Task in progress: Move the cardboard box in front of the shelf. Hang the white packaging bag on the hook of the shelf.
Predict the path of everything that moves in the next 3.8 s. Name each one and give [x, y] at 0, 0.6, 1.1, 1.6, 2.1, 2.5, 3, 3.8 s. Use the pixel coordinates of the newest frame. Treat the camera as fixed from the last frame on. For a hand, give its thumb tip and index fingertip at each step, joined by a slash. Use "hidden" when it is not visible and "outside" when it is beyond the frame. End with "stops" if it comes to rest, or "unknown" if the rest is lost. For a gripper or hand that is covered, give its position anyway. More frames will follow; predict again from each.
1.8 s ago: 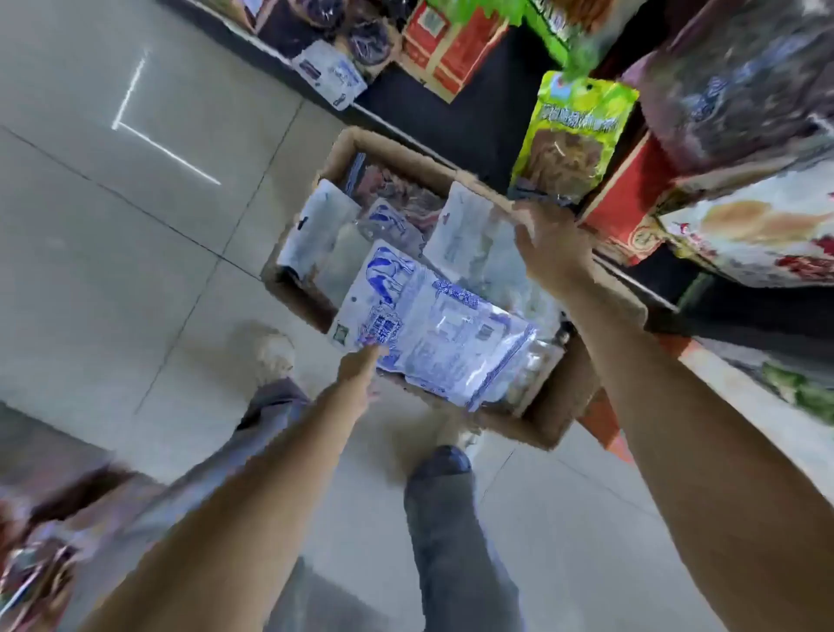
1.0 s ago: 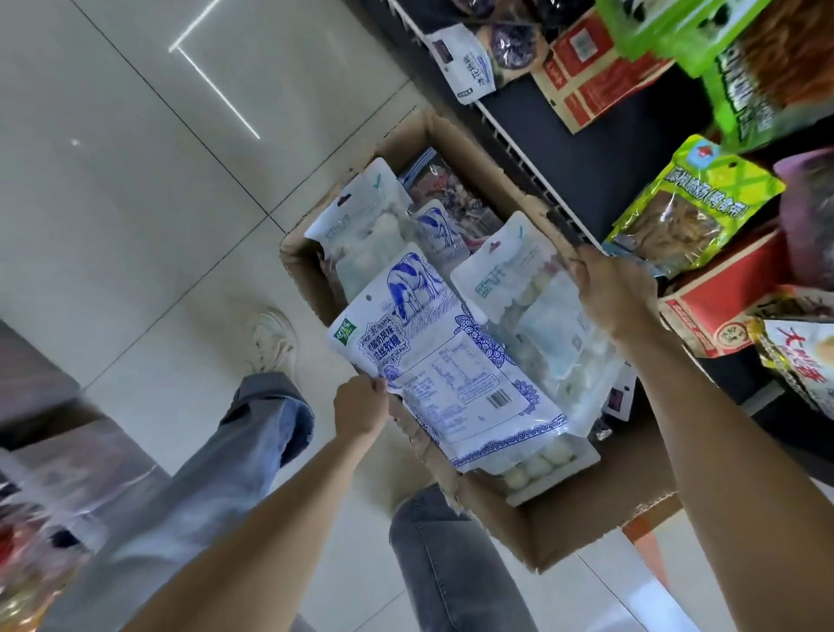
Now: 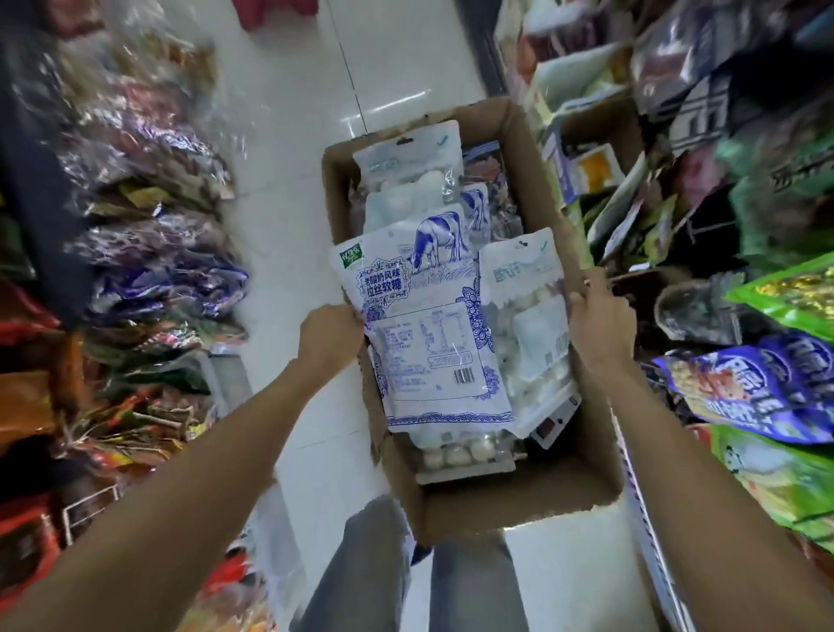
open cardboard box: [469, 319] [399, 28] outside outside outside stops
white bag of round candies: [529, 328] outside outside outside outside outside outside outside
white bag of round candies: [410, 180] outside outside outside outside stops
white bag of round candies: [463, 453] [382, 153] outside outside outside outside stops
blue cow-print candy bag: [424, 323] [345, 3] outside outside outside outside stops
blue cow-print candy bag: [476, 211] outside outside outside outside stops
left hand: [347, 314]/[344, 335] outside/[261, 17] outside outside outside outside outside outside
right hand: [582, 293]/[591, 273] outside outside outside outside outside outside outside

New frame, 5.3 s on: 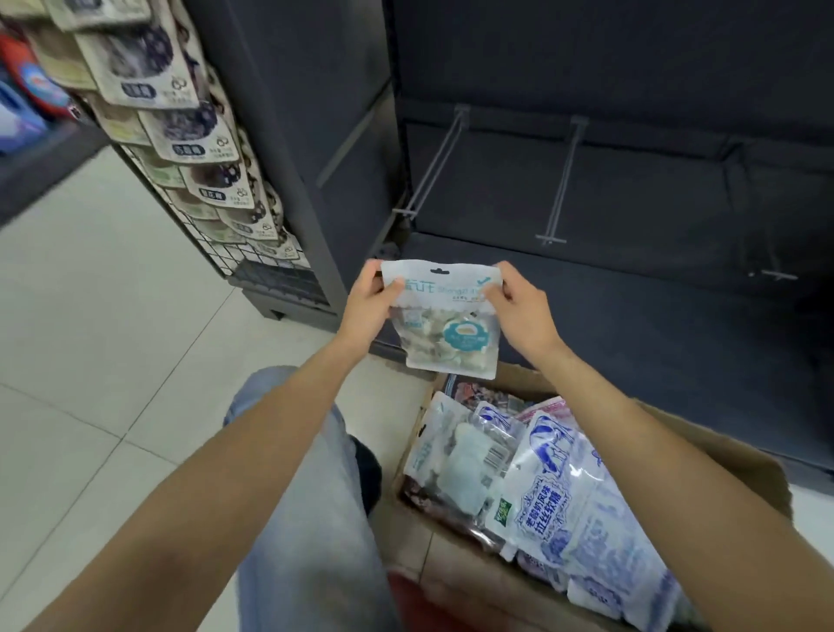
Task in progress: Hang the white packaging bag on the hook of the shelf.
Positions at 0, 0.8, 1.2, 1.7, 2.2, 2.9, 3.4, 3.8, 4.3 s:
white bag of round candies: [443, 317] [424, 259] [444, 197] [449, 191] stops
white bag of round candies: [459, 459] [459, 459] [459, 459] [459, 459] [461, 457] [476, 473] [522, 405] [492, 366] [420, 303]
blue cow-print candy bag: [586, 521] [586, 521] [586, 521] [586, 521] [595, 503] [657, 498] stops
left hand: [402, 278]/[398, 278] [386, 214]/[381, 222] [412, 164]/[408, 172] [420, 272]/[423, 260] [510, 466]/[510, 415] [471, 445]/[460, 402] [487, 372]/[471, 378] [503, 369]/[471, 338] [390, 281]/[396, 259]
right hand: [491, 280]/[483, 285] [460, 213]/[458, 230] [478, 170]/[477, 173] [476, 288]/[468, 267] [534, 497]/[556, 432] [526, 458]/[540, 432] [555, 432]/[556, 429] [505, 419]/[490, 406] [448, 246]/[448, 243]

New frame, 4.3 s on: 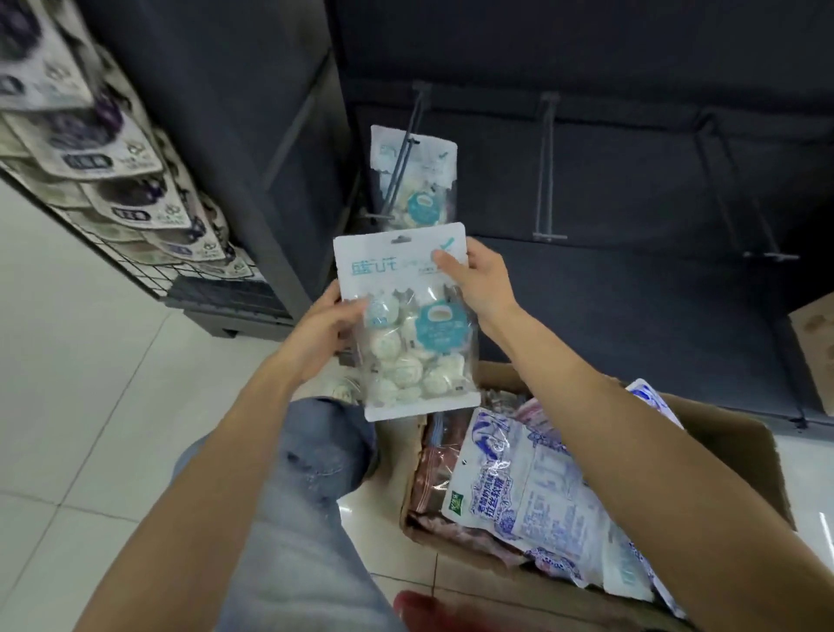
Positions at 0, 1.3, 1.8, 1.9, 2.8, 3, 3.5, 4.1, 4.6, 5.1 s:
white bag of round candies: [409, 322] [404, 194] [410, 201] stops
blue cow-print candy bag: [652, 407] [652, 407] [652, 407] [664, 471] [727, 437] [819, 437] [817, 372] [731, 294] [743, 265] [675, 291]
blue cow-print candy bag: [528, 493] [528, 493] [528, 493] [528, 493] [550, 494] [589, 484] [524, 313] [528, 296] [527, 278] [529, 219]
left hand: [375, 304]/[374, 275] [367, 171]/[363, 157] [498, 413]/[485, 385] [503, 434]/[481, 395] [499, 465]/[523, 458] [579, 445]/[583, 437] [515, 256]/[516, 249] [513, 242]/[513, 235] [514, 228]/[511, 219] [516, 220]/[509, 222]
right hand: [433, 255]/[433, 251] [416, 191]/[446, 161] [578, 452]/[603, 420] [569, 485]/[607, 441] [690, 418]/[694, 407] [789, 378]/[791, 377] outside/[820, 309] [744, 267]/[723, 263] [738, 260]/[734, 255] [664, 273]/[673, 268]

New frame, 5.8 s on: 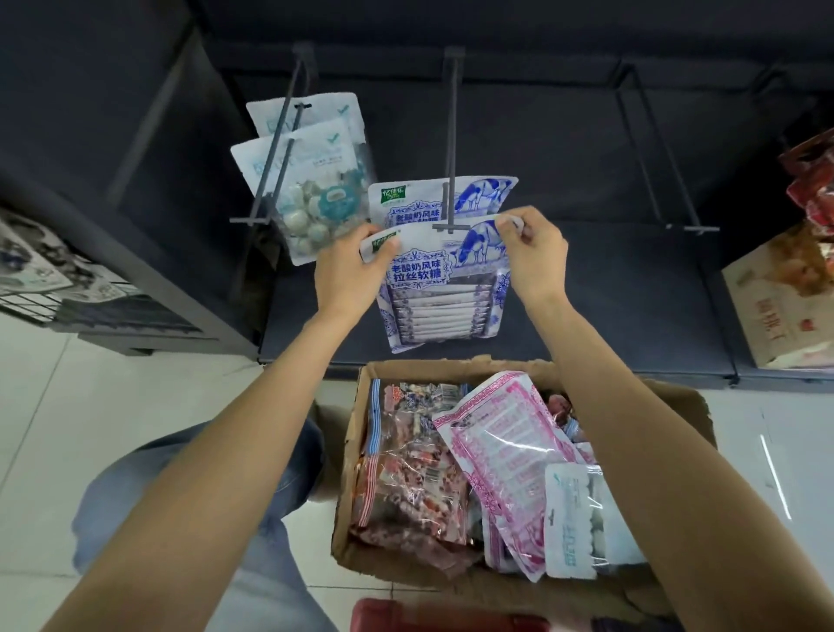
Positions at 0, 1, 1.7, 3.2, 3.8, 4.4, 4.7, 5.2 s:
blue cow-print candy bag: [443, 284] [443, 176] [444, 204] stops
pink cow-print candy bag: [511, 466] [511, 466] [500, 453] [542, 385] [647, 300] [634, 268] [630, 297] [588, 294]
left hand: [394, 235]/[387, 235] [387, 159]/[393, 134] [465, 436]/[426, 408] [512, 382]/[493, 345] [619, 279]/[627, 247] [609, 214]/[611, 207] [639, 255]/[640, 253] [640, 277]/[652, 243]
right hand: [505, 219]/[495, 226] [505, 189]/[505, 163] [499, 482]/[529, 429] [661, 409]/[668, 378] [729, 284]/[734, 264] [721, 216]/[703, 241] [713, 264]/[742, 254] [664, 289]/[657, 272]

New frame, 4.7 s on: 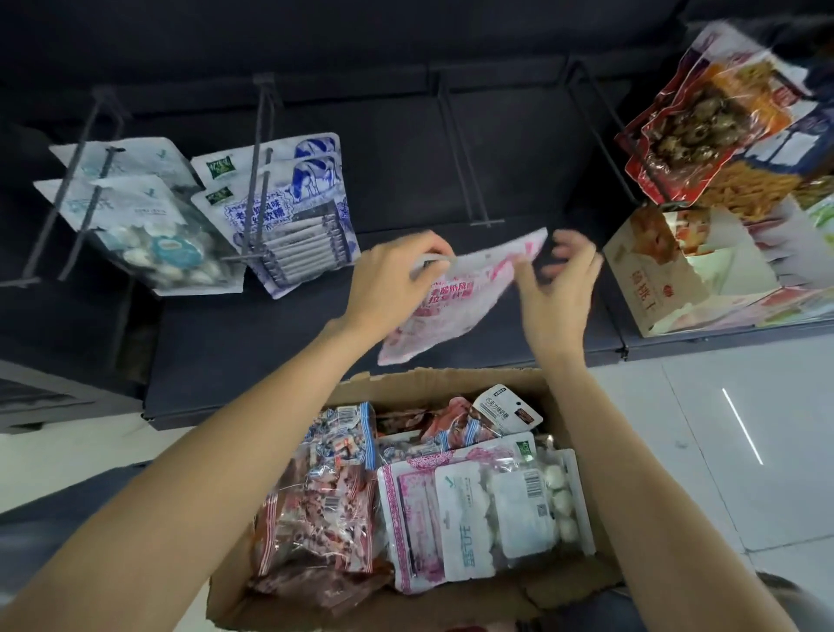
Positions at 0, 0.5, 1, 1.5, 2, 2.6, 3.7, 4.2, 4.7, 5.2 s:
white bag of round candies: [511, 513] [511, 513] [511, 513] [511, 513] [511, 513] [510, 516] [377, 458] [74, 354] [94, 319] [120, 363]
pink cow-print candy bag: [459, 297] [426, 298] [446, 301] [460, 272] [435, 191] stops
left hand: [447, 256]/[449, 253] [458, 277]/[464, 241] [435, 246]/[428, 249] [437, 193]/[440, 193] [411, 224]/[417, 203] [378, 489]/[372, 447] [301, 431]/[300, 382] [24, 367]/outside outside [61, 349]/[63, 347]
right hand: [520, 254]/[549, 240] [490, 284]/[483, 268] [477, 258]/[480, 260] [493, 194]/[491, 196] [496, 248]/[484, 230] [454, 503]/[448, 452] [385, 404]/[375, 401] [124, 330]/[128, 329] [112, 258]/[152, 281] [90, 308]/[114, 297]

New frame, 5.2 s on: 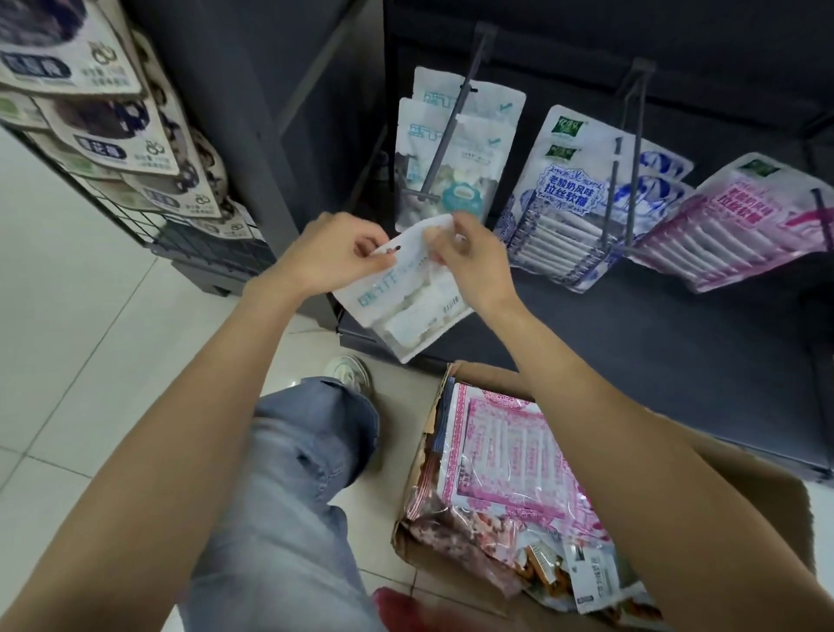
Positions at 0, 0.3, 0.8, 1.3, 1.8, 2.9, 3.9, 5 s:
white bag of round candies: [410, 289] [395, 290] [422, 274] [443, 207] [432, 198] stops
pink cow-print candy bag: [521, 463] [521, 463] [521, 463] [521, 463] [521, 463] [646, 535] outside [802, 270]
left hand: [394, 262]/[391, 259] [392, 245]/[390, 245] [405, 195]/[403, 187] [416, 207]/[420, 161] [489, 368]/[489, 363] [633, 410]/[585, 380] [833, 358]/outside [805, 211]/[783, 214]
right hand: [429, 235]/[437, 229] [378, 307]/[396, 234] [456, 195]/[462, 231] [474, 156]/[486, 157] [551, 444]/[548, 424] [685, 544]/[643, 532] outside outside

